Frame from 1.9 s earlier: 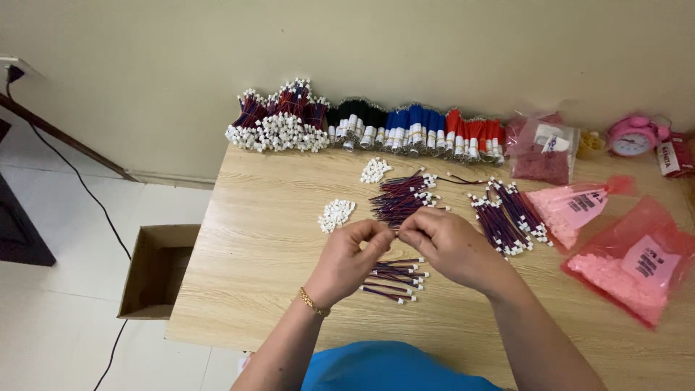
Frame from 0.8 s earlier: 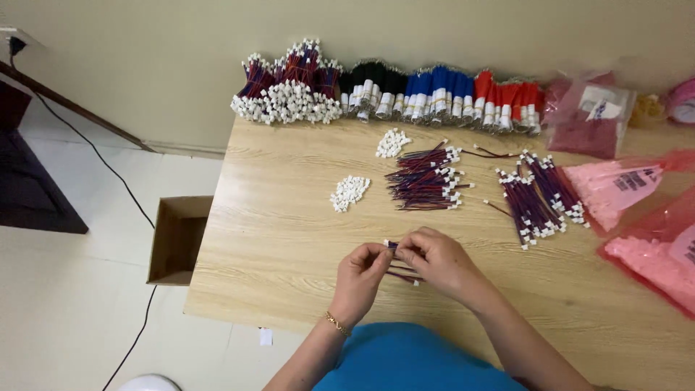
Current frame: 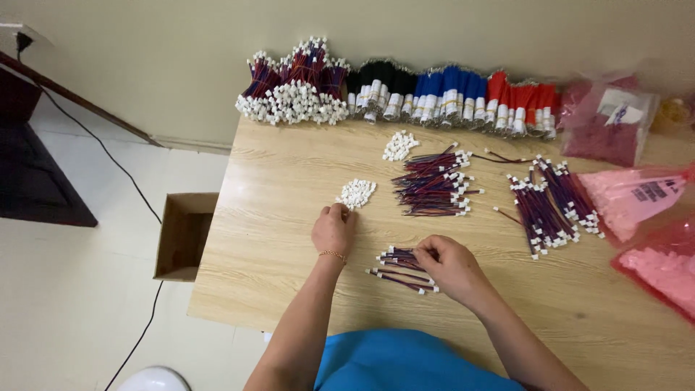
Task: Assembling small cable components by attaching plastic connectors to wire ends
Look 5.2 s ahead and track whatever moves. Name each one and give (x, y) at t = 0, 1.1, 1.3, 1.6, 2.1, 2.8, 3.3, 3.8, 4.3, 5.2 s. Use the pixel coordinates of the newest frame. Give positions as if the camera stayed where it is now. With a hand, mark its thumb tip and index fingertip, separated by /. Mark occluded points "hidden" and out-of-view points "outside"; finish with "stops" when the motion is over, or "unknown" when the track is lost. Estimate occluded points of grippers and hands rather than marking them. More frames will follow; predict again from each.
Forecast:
red and blue wire pair: (413, 251) (423, 240) (415, 230) (417, 235) stops
small white plastic connector: hidden hidden (393, 209) (408, 225) stops
left hand: (354, 216)/(346, 215) (369, 217)/(366, 213) (390, 214)/(389, 205) (402, 229)/(406, 222) (405, 231)/(407, 228) (404, 227)/(406, 224) (394, 220)/(400, 212) (397, 225)/(404, 217) stops
right hand: (417, 257)/(419, 257) (426, 250)/(425, 249) (424, 237)/(426, 237) (423, 238)/(426, 240) (421, 243)/(424, 244) (422, 241)/(425, 243) (428, 235)/(429, 239) (425, 244)/(427, 249) (425, 244)/(430, 250) (427, 241)/(432, 244)

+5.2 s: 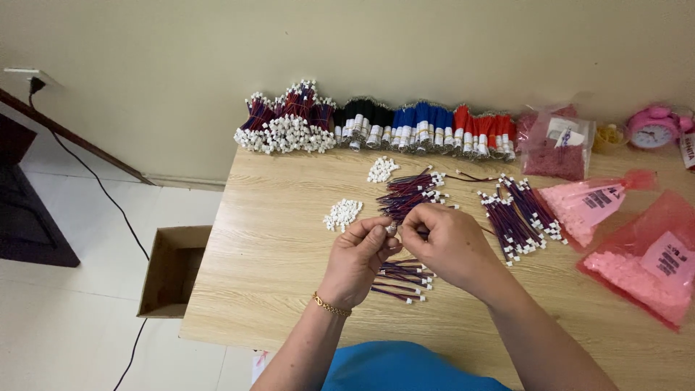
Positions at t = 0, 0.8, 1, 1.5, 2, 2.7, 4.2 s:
red and blue wire pair: (400, 232) (399, 233) (399, 233) (400, 231) (394, 232) (398, 231) (402, 261)
small white plastic connector: (391, 229) (391, 228) (392, 230) (397, 229) (388, 228) (392, 227) (376, 261)
left hand: (381, 227)/(388, 221) (380, 228)/(388, 221) (383, 229)/(389, 223) (390, 228)/(396, 223) (379, 223)/(385, 219) (382, 224)/(388, 218) (370, 270)/(371, 263)
right hand: (405, 233)/(410, 236) (404, 234)/(409, 237) (403, 235)/(408, 238) (402, 235)/(406, 239) (397, 233)/(398, 238) (404, 230)/(407, 235) (435, 235)/(439, 229)

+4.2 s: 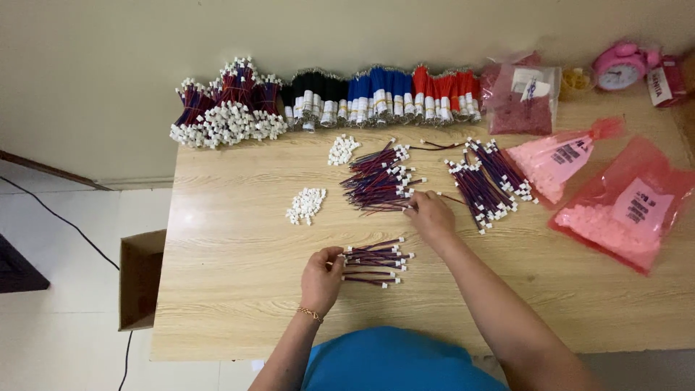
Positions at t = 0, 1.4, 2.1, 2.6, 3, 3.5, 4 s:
red and blue wire pair: (376, 244) (363, 265) (363, 265) (363, 265) (363, 265) hidden hidden
small white plastic connector: (349, 249) (334, 271) (334, 271) hidden hidden hidden hidden
red and blue wire pair: (387, 210) (373, 220) (357, 222) (358, 226) (348, 228) (350, 246) (355, 245)
left hand: (343, 260)/(344, 253) (344, 230)/(351, 231) (348, 225)/(348, 215) (349, 221)/(348, 218) (345, 232)/(343, 228) (346, 252)/(347, 254) (333, 244)/(332, 240)
right hand: (407, 213)/(410, 206) (400, 210)/(398, 193) (365, 230)/(365, 233) (365, 227)/(361, 225) (353, 230)/(349, 231) (356, 249)/(353, 240) (355, 244)/(361, 252)

